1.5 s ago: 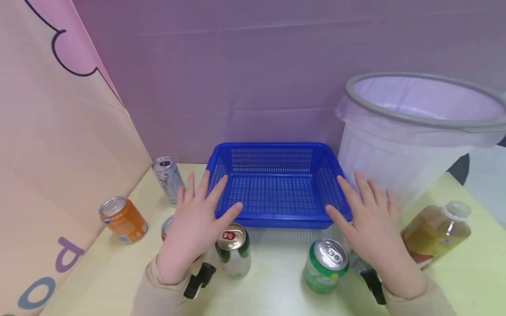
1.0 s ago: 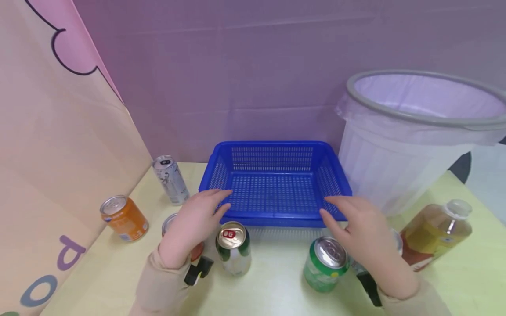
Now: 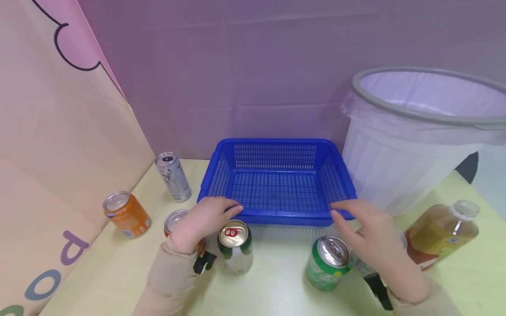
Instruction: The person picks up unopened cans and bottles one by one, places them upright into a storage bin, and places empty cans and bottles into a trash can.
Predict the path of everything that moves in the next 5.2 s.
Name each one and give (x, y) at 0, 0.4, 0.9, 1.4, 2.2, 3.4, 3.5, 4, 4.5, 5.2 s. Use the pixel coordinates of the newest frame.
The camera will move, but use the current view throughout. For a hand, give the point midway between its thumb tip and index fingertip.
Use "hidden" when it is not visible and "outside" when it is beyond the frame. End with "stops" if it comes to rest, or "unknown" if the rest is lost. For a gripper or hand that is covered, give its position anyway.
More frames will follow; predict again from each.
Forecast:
short silver can with red lettering: (364, 264) (364, 264) (364, 264) (364, 264) (364, 264) (370, 251) stops
right hand: (333, 208) (362, 205) (364, 212) (362, 218) (359, 231) (361, 246) stops

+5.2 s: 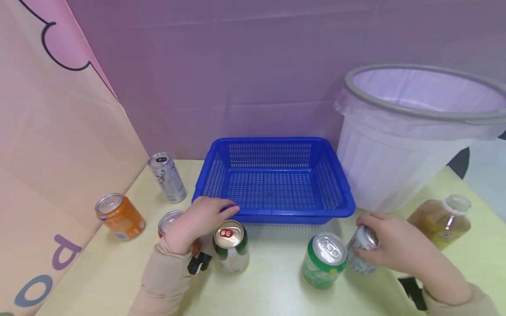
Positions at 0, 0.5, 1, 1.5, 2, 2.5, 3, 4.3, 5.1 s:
short silver can with red lettering: (364, 248) (364, 249) (367, 245) (370, 242) (368, 234) (364, 226) (363, 219) (335, 193) (328, 187)
right hand: (357, 240) (357, 240) (360, 238) (362, 235) (360, 226) (356, 219) (355, 212) (331, 186) (325, 180)

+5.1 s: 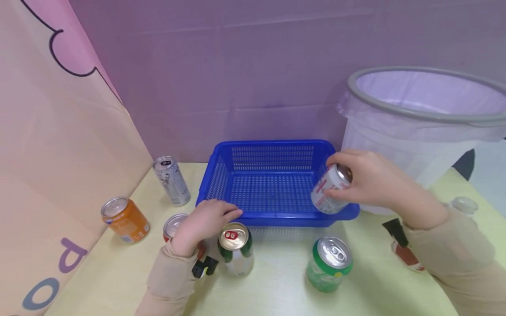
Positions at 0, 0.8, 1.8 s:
short silver can with red lettering: (331, 189) (316, 181) (306, 174)
right hand: (328, 182) (310, 173) (298, 164)

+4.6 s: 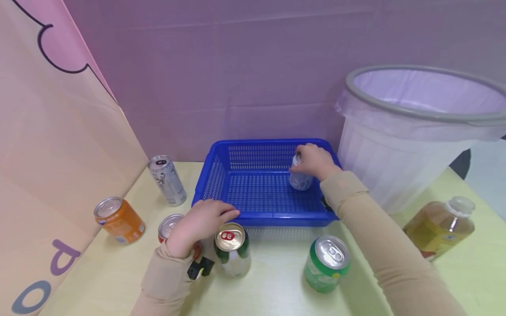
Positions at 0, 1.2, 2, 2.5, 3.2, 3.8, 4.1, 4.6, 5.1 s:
right hand: (295, 162) (294, 160) (297, 158) (297, 158) (301, 149) (305, 150) (309, 158) (310, 191) (310, 202)

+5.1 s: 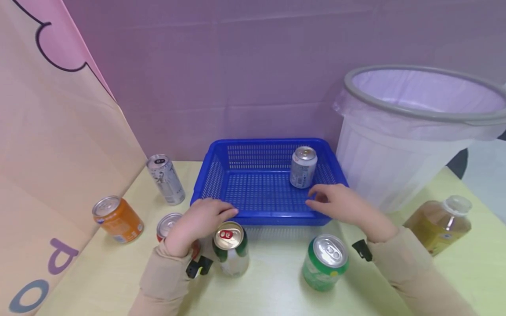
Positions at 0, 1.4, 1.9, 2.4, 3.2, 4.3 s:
right hand: (308, 201) (316, 207) (314, 218) (306, 242) (306, 264) (311, 273)

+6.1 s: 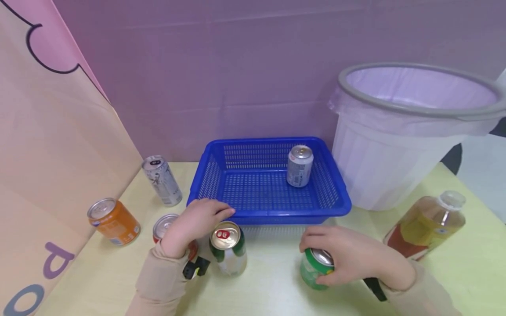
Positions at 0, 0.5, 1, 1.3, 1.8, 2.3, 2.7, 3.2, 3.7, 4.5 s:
green soda can with silver top: (319, 265) (318, 265) (322, 264) (323, 263) (324, 262) (326, 259) (327, 257) (330, 253) (332, 247) (332, 237)
right hand: (310, 269) (310, 268) (313, 267) (314, 265) (316, 264) (317, 262) (318, 261) (321, 257) (322, 252) (322, 240)

